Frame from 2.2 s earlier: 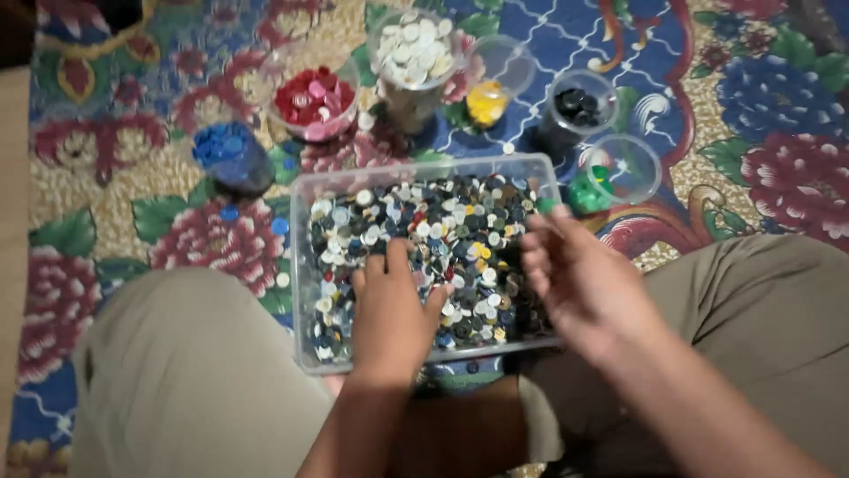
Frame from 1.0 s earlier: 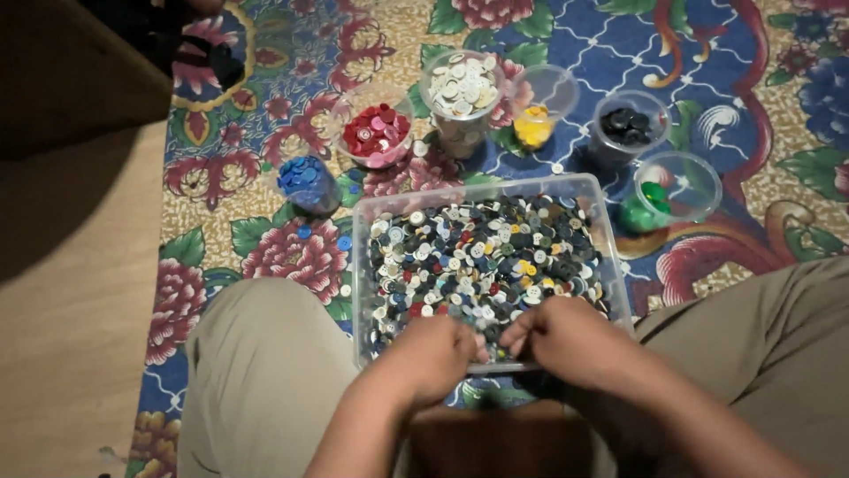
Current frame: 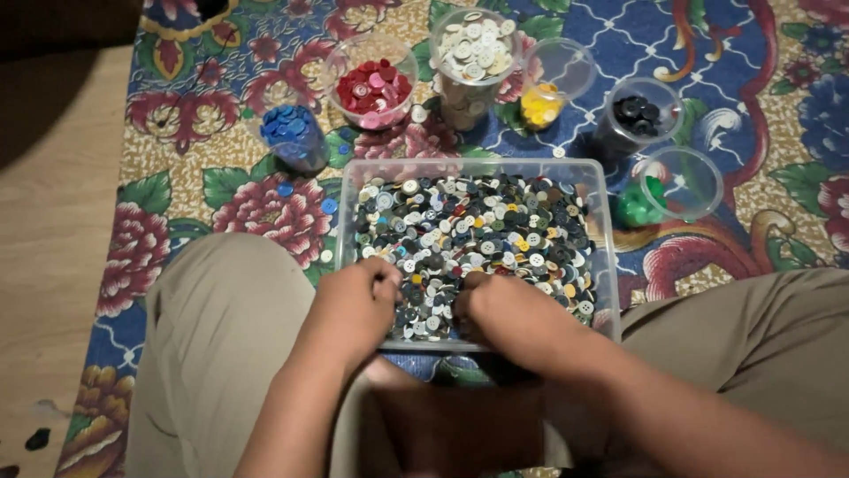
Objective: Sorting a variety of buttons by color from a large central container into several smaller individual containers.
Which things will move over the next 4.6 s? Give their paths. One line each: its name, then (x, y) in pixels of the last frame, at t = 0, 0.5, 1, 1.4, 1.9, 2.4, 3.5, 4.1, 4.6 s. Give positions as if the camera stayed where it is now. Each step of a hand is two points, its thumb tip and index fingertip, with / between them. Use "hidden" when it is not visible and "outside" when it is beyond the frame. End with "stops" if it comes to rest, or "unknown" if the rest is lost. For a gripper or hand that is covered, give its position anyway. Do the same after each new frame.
yellow button: hidden hidden hidden hidden hidden hidden hidden (502, 283) (552, 212)
left hand: (388, 288)/(400, 286) (437, 259)/(434, 245) (420, 250)/(418, 243) (463, 229)/(461, 223) (443, 233)/(442, 225) (450, 231)/(449, 226) (454, 251)/(454, 247) (490, 259)/(496, 249) (499, 250)/(487, 224)
right hand: (466, 332)/(468, 322) (492, 300)/(485, 295) (502, 288)/(484, 286) (524, 287)/(501, 284) (533, 272)/(513, 267) (523, 250)/(512, 243) (503, 239)/(498, 255) (506, 237)/(490, 251) (576, 185)/(556, 180)

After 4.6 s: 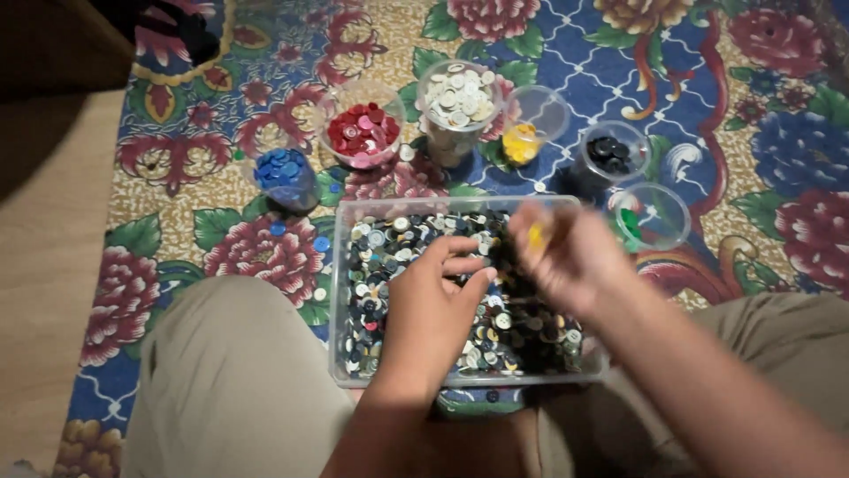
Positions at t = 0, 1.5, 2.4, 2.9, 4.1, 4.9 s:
white button: hidden hidden hidden hidden (524, 312) (483, 328)
left hand: (486, 275)/(474, 250) (415, 311)/(424, 303) (477, 349)/(464, 328) (408, 307)/(432, 291) (480, 345)/(475, 336) (416, 346)/(423, 347)
right hand: (556, 211)/(537, 206) (513, 335)/(483, 346) (553, 326)/(512, 306) (527, 317)/(497, 297) (515, 319)/(506, 314) (492, 323)/(480, 315)

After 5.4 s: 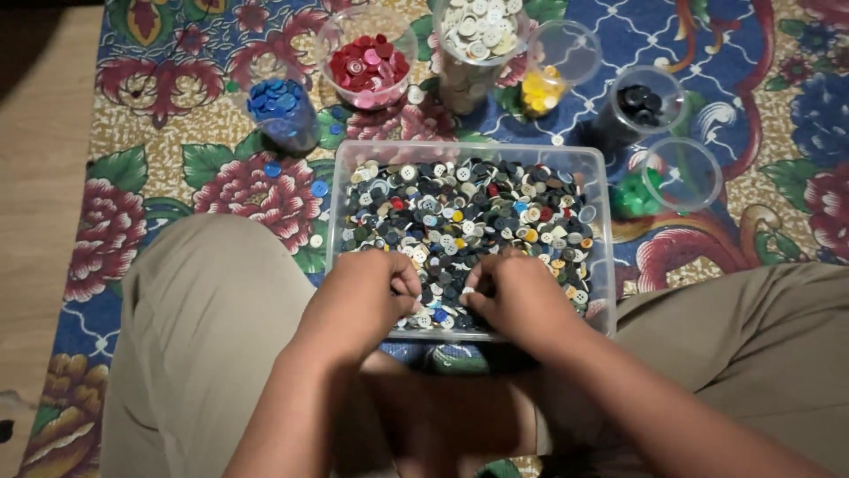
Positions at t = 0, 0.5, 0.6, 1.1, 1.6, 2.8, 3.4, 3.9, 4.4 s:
white button: (468, 295) hidden hidden hidden hidden (496, 218) (514, 12) hidden hidden
small white button: hidden hidden hidden (410, 261) (419, 239) hidden hidden hidden hidden
left hand: (409, 314)/(414, 307) (394, 282)/(398, 281) (396, 278)/(400, 277) (407, 263)/(409, 261) (417, 247)/(416, 232) (431, 306)/(432, 294) (431, 306)/(434, 308) (404, 243)/(412, 233) (480, 277)/(486, 242)
right hand: (472, 303)/(475, 292) (522, 269)/(514, 279) (527, 271)/(516, 279) (535, 291)/(504, 279) (512, 286)/(478, 268) (508, 194)/(483, 193) outside/(548, 7) (490, 264)/(482, 210) (544, 283)/(505, 261)

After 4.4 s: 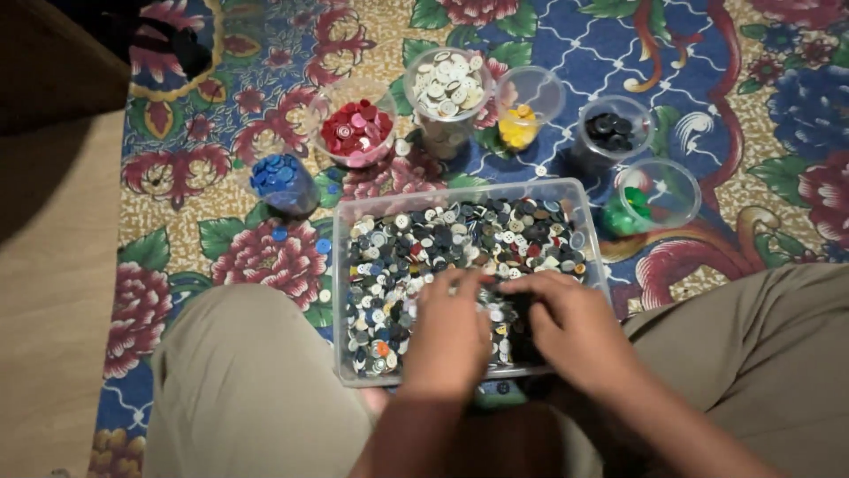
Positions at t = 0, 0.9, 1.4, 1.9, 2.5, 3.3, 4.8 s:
left hand: (478, 312)/(481, 276) (440, 324)/(443, 326) (394, 293)/(413, 302) (397, 246)/(391, 244) (416, 318)/(409, 310) (432, 312)/(435, 299) (442, 317)/(439, 307)
right hand: (542, 312)/(502, 293) (528, 328)/(484, 330) (473, 344)/(459, 339) (466, 318)/(456, 314) (436, 325)/(415, 300) (485, 324)/(455, 292) (538, 254)/(542, 223)

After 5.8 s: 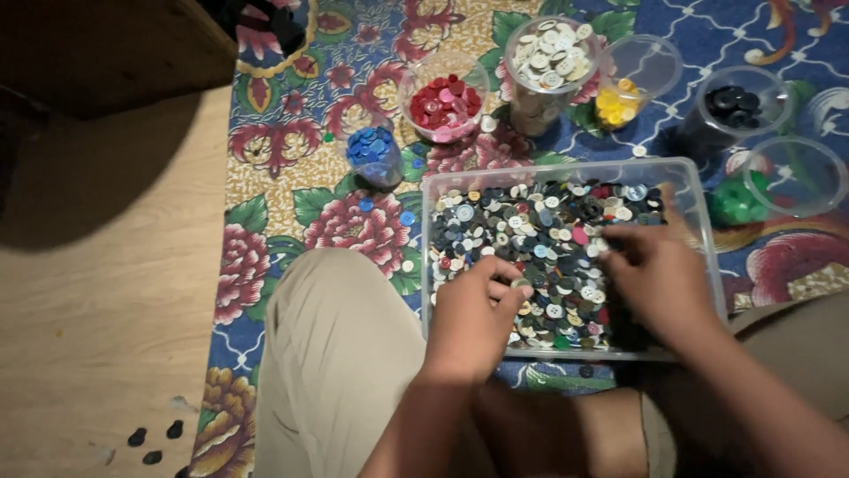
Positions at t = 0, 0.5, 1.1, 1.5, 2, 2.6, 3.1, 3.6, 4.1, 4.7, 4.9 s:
cream and olive button: (521, 285) (533, 285) (547, 278) (595, 245) (603, 246) (611, 204) hidden hidden hidden hidden hidden
cream button: hidden (599, 245) (653, 222) hidden hidden hidden hidden hidden hidden hidden hidden
left hand: (518, 294)/(518, 284) (529, 289)/(531, 279) (541, 284)/(549, 276) (580, 259)/(583, 244) (597, 253)/(596, 229) (591, 237)/(585, 214) (559, 251)/(541, 226) (541, 276)/(523, 252) (509, 308)/(511, 283) stops
right hand: (610, 261)/(609, 238) (603, 258)/(612, 243) (666, 223)/(636, 204) (617, 262)/(595, 258) (615, 256)/(611, 236) (626, 182)/(596, 179) outside/(595, 21) (656, 186)/(633, 211) (648, 264)/(624, 238) (618, 226)/(623, 227) (623, 231)/(609, 220)

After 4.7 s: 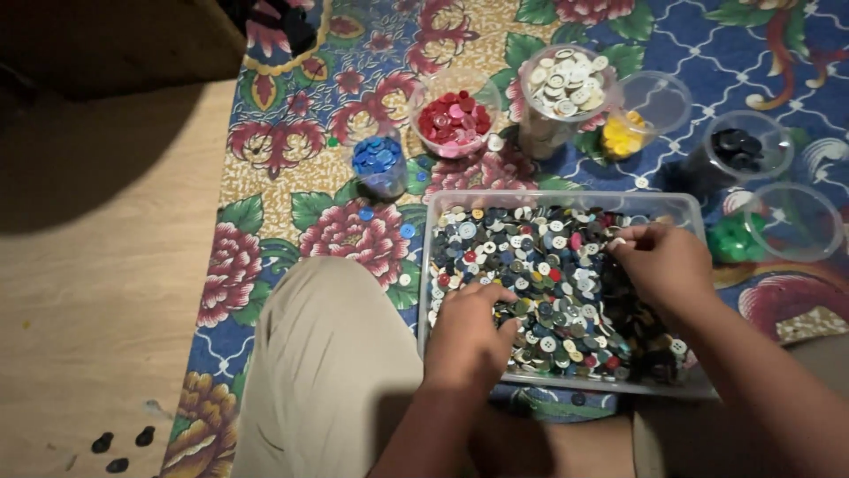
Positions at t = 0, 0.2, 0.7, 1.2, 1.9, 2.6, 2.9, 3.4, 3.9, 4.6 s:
white button: (617, 244) (622, 248) (594, 254) (604, 152) hidden hidden hidden hidden hidden hidden
left hand: (508, 328)/(513, 304) (510, 327)/(516, 303) (513, 327)/(516, 301) (516, 325)/(519, 299) (516, 326)/(520, 303) (512, 306)/(503, 283) (556, 369)/(565, 374) (520, 311)/(536, 301) (505, 311)/(533, 274) (530, 342)/(542, 313)
right hand: (618, 249)/(623, 250) (624, 254)/(611, 243) (607, 263)/(584, 240) (643, 146)/(607, 145) (647, 40)/(627, 37) (619, 334)/(576, 290) (636, 368)/(610, 371) (667, 339)/(615, 337) (661, 315)/(616, 285) (604, 355)/(592, 330)

